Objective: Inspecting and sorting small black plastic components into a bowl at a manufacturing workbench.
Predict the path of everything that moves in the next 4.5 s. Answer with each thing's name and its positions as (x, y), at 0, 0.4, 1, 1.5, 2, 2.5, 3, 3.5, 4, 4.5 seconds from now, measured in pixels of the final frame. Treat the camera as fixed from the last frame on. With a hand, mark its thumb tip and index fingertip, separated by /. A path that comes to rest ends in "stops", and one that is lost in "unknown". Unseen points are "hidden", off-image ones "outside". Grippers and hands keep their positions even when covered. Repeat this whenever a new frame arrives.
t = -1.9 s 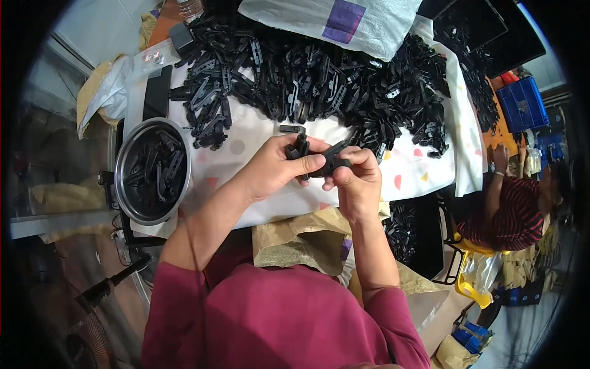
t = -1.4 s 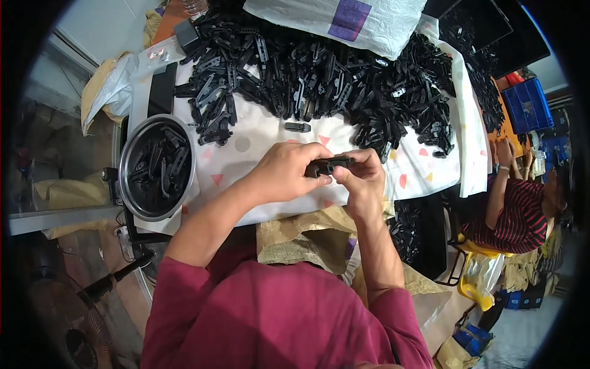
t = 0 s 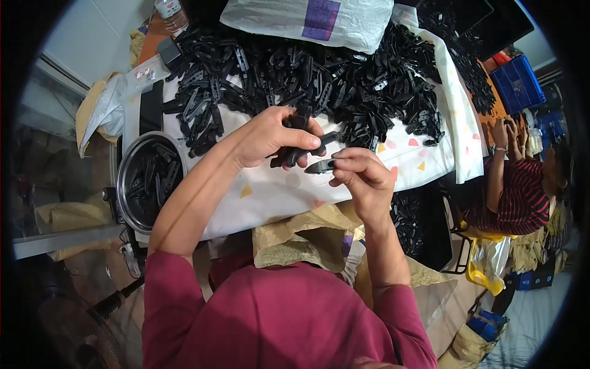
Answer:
bunch of black plastic clips: (295, 141) (302, 147) (288, 188) (160, 160) hidden hidden hidden hidden hidden hidden
short black plastic clip part: (321, 167) (311, 171) (302, 188) hidden hidden hidden hidden hidden hidden hidden
short black plastic clip part: hidden hidden hidden hidden (345, 141) (309, 167) hidden hidden hidden hidden
bunch of black plastic clips: hidden hidden hidden hidden hidden (311, 156) (316, 162) (285, 104) (267, 128) (280, 146)
short black plastic clip part: hidden hidden hidden hidden hidden hidden hidden hidden (334, 128) (299, 163)
left hand: (319, 140)/(318, 137) (319, 163)/(319, 151) (288, 203)/(293, 182) (168, 165)/(152, 144) (271, 116)/(261, 108) (309, 160)/(315, 147) (305, 173)/(310, 154) (291, 108)/(286, 106) (286, 124)/(289, 121) (298, 156)/(303, 146)
right hand: (334, 171)/(337, 162) (325, 177)/(331, 173) (301, 201)/(311, 176) (353, 141)/(355, 128) (354, 147)/(355, 137) (323, 171)/(326, 164) (319, 173)/(326, 150) (358, 141)/(358, 132) (331, 133)/(328, 121) (318, 167)/(315, 157)

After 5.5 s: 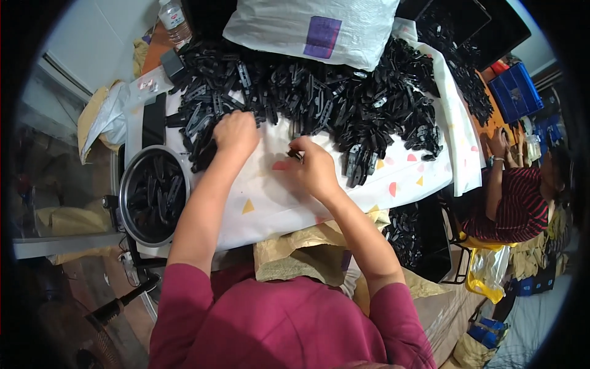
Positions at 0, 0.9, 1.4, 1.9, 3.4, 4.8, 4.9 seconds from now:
short black plastic clip part: (296, 155) (310, 176) hidden hidden hidden hidden hidden
bunch of black plastic clips: hidden (302, 171) (253, 181) hidden hidden hidden hidden
bunch of black plastic clips: hidden hidden hidden hidden (284, 175) (279, 160) (279, 162)
left hand: (257, 127)/(246, 121) (296, 191)/(309, 163) (241, 193)/(242, 165) (222, 159)/(216, 142) (260, 187)/(282, 158) (295, 152)/(296, 139) (295, 154)/(296, 140)
right hand: (288, 160)/(294, 143) (313, 183)/(321, 176) (311, 186)/(316, 156) (349, 149)/(343, 143) (293, 190)/(307, 179) (324, 173)/(323, 157) (321, 174)/(320, 158)

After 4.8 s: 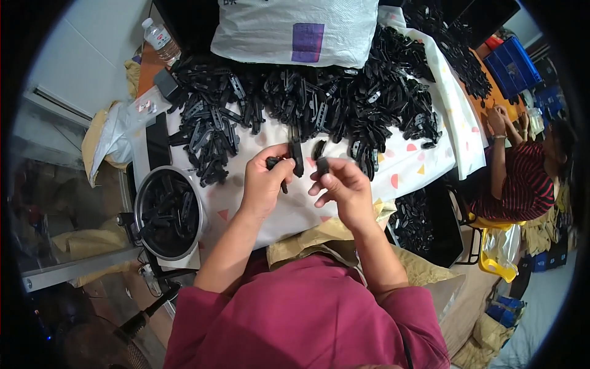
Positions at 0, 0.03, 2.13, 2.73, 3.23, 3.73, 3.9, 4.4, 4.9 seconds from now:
bunch of black plastic clips: (279, 168) (279, 170) (237, 148) (241, 166) (274, 180) (296, 185) (303, 189) (187, 189) (149, 198)
long black plastic clip part: hidden hidden (435, 142) (435, 142) (435, 142) (435, 142) (435, 142) (437, 145) (443, 73)
left hand: (294, 158)/(292, 145) (294, 160)/(293, 147) (243, 156)/(234, 149) (250, 156)/(249, 151) (289, 177)/(298, 169) (303, 207)/(304, 184) (304, 206)/(301, 179) (195, 186)/(184, 174) (155, 194)/(145, 189)
right hand: (322, 176)/(320, 160) (319, 178)/(317, 162) (351, 169)/(364, 147) (337, 172)/(338, 161) (315, 190)/(308, 174) (321, 197)/(320, 190) (322, 192)/(325, 178) (449, 136)/(450, 141) (445, 66)/(446, 64)

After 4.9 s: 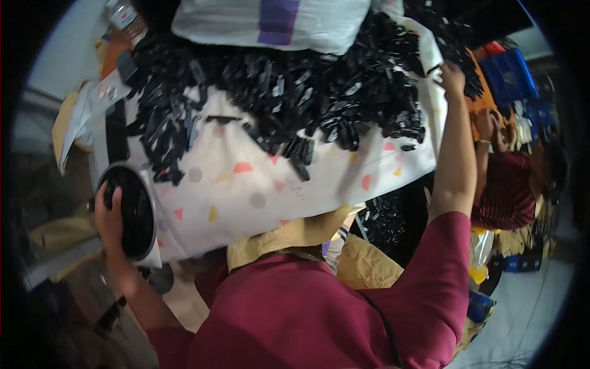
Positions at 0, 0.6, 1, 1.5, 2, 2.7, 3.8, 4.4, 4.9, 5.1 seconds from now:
bunch of black plastic clips: hidden hidden hidden hidden hidden hidden (250, 200) (215, 185) (199, 178) (203, 184)
left hand: (115, 191)/(106, 183) (200, 153)/(191, 138) (211, 89)/(200, 72) (211, 104)/(194, 95) (232, 146)/(219, 130) (234, 131)/(230, 129) (254, 219)/(246, 189) (223, 188)/(213, 183) (205, 177)/(200, 174) (208, 182)/(206, 167)
right hand: (437, 62)/(439, 61) (428, 113)/(428, 106) (375, 109)/(381, 95) (345, 94)/(350, 78) (285, 129)/(287, 104) (305, 193)/(297, 182) (272, 205)/(270, 193) (256, 201)/(264, 196) (289, 188)/(292, 182) (274, 202)/(285, 194)

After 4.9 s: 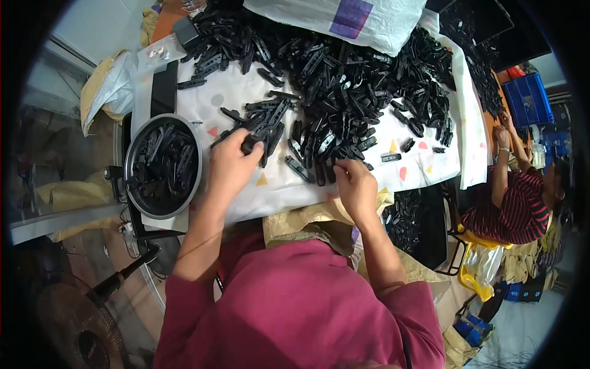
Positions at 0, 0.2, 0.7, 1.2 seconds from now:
bunch of black plastic clips: (251, 145) (256, 149) (265, 154) (288, 159)
short black plastic clip part: hidden hidden (329, 164) (308, 164)
left hand: (258, 145)/(252, 141) (263, 148)/(261, 134) (266, 142)/(271, 131) (277, 156)/(284, 139)
right hand: (336, 170)/(338, 165) (318, 182)/(328, 177) (327, 172)/(326, 163) (307, 172)/(315, 157)

